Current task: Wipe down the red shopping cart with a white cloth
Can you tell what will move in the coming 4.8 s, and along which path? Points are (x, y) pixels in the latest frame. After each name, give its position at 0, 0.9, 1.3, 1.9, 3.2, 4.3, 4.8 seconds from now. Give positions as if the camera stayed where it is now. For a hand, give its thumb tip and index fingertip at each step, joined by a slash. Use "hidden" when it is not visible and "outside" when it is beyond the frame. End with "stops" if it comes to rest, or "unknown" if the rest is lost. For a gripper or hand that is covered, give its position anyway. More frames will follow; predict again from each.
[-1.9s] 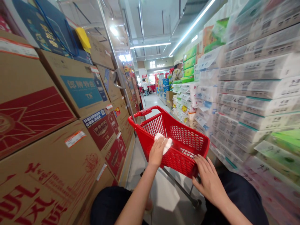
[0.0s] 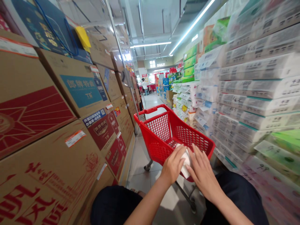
red shopping cart: (171, 142) (169, 141) (169, 139) (171, 141) (181, 138) (176, 139) (176, 142)
white cloth: (185, 161) (187, 163) (187, 163) (177, 170) (186, 163) (193, 162) (181, 165)
left hand: (183, 158)/(186, 147) (179, 152)/(177, 142) (175, 150)/(176, 141) (166, 145)/(166, 138) (182, 162)/(180, 146) (184, 172)/(180, 152) (162, 160)/(163, 148)
right hand: (188, 166)/(188, 150) (189, 160)/(187, 156) (189, 162)/(183, 154) (180, 169)/(175, 163) (180, 165)/(181, 164) (194, 167)/(189, 160) (185, 169)/(177, 164)

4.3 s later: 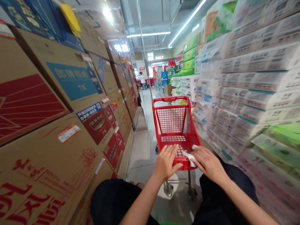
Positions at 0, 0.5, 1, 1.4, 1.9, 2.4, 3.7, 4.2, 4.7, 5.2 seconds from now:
red shopping cart: (175, 133) (175, 136) (176, 134) (175, 133) (180, 133) (185, 136) stops
white cloth: (192, 156) (181, 159) (177, 156) (179, 144) (167, 149) (184, 141) (197, 133) (199, 132) (196, 135) (204, 132)
left hand: (184, 165)/(180, 146) (161, 154)/(162, 142) (177, 158)/(172, 141) (171, 154)/(167, 139) (168, 157)/(161, 140) (162, 152)/(158, 139) (177, 153)/(172, 138) (185, 152)/(180, 138) (192, 151)/(187, 137) (191, 154)/(186, 138)
right hand: (193, 160)/(188, 154) (184, 163)/(177, 158) (177, 159)/(172, 154) (178, 146)/(176, 145) (165, 154)/(160, 148) (184, 146)/(177, 139) (199, 140)/(193, 132) (202, 139)/(195, 131) (199, 142)/(192, 133) (205, 138)/(200, 130)

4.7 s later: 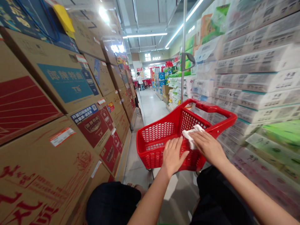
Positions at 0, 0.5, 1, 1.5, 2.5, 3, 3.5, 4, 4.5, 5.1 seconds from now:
white cloth: (192, 136) (200, 132) (203, 130) (208, 128) (209, 128) (205, 129) (205, 130) (203, 131) (208, 128) (196, 134)
left hand: (188, 152)/(183, 138) (188, 154)/(182, 139) (189, 154)/(182, 139) (192, 155)/(185, 138) (195, 157)/(187, 139) (197, 157)/(188, 138) (197, 157)/(189, 139) (198, 157)/(189, 139) (192, 160)/(185, 142) (183, 161)/(177, 144)
right hand: (195, 142)/(189, 134) (201, 139)/(196, 131) (204, 137)/(200, 129) (206, 134)/(203, 127) (206, 134)/(202, 128) (204, 136)/(199, 129) (205, 136)/(200, 128) (203, 137)/(198, 130) (207, 134)/(203, 127) (197, 140)/(192, 133)

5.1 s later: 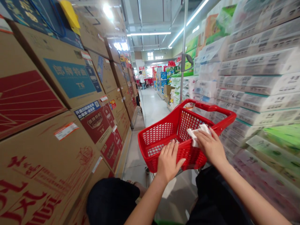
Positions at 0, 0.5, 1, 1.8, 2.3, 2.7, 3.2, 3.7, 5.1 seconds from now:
red shopping cart: (183, 137) (183, 137) (183, 136) (185, 136) (184, 136) (184, 135) (182, 135) (182, 134) (175, 136)
white cloth: (197, 134) (200, 132) (201, 132) (189, 140) (193, 138) (198, 135) (194, 137) (183, 142) (185, 138)
left hand: (183, 159)/(178, 143) (176, 158)/(172, 143) (166, 155)/(163, 144) (172, 159)/(171, 145) (174, 159)/(173, 144) (174, 159)/(173, 145) (173, 164)/(173, 147) (167, 162)/(169, 148) (170, 162)/(171, 149)
right hand: (197, 140)/(192, 133) (200, 139)/(195, 131) (202, 138)/(197, 129) (190, 148)/(184, 138) (194, 146)/(188, 136) (200, 141)/(195, 132) (196, 143)/(191, 134) (186, 148)/(180, 139) (189, 142)/(182, 135)

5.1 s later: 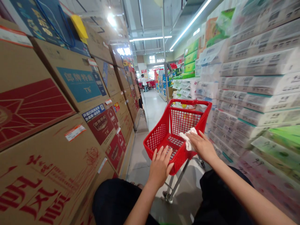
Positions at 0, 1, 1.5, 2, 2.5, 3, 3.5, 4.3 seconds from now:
red shopping cart: (178, 136) (175, 132) (177, 129) (177, 129) (177, 131) (176, 131) (178, 130) (174, 131)
white cloth: (188, 138) (186, 149) (188, 146) (200, 143) (198, 143) (193, 146) (193, 146) (207, 142)
left hand: (173, 162)/(174, 149) (174, 155)/(173, 143) (178, 155)/(177, 145) (175, 154)/(175, 146) (178, 156)/(180, 145) (184, 159)/(186, 143) (179, 149)/(185, 136) (177, 147)/(183, 134)
right hand: (192, 142)/(185, 135) (190, 155)/(181, 147) (189, 153)/(183, 145) (203, 150)/(197, 141) (200, 151)/(194, 142) (192, 155)/(186, 145) (196, 155)/(191, 144) (207, 149)/(204, 139)

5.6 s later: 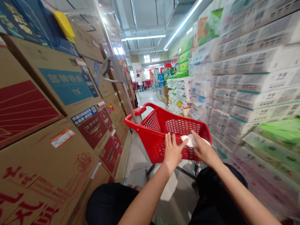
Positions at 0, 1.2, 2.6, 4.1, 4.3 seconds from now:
white cloth: (191, 141) (193, 144) (184, 138) (151, 129) (154, 131)
left hand: (180, 152)/(187, 136) (183, 151)/(188, 138) (174, 148)/(177, 132) (157, 137)/(162, 130) (162, 138)/(166, 132)
right hand: (197, 148)/(193, 132) (200, 149)/(194, 138) (185, 147)/(182, 134) (192, 149)/(191, 141) (187, 148)/(187, 138)

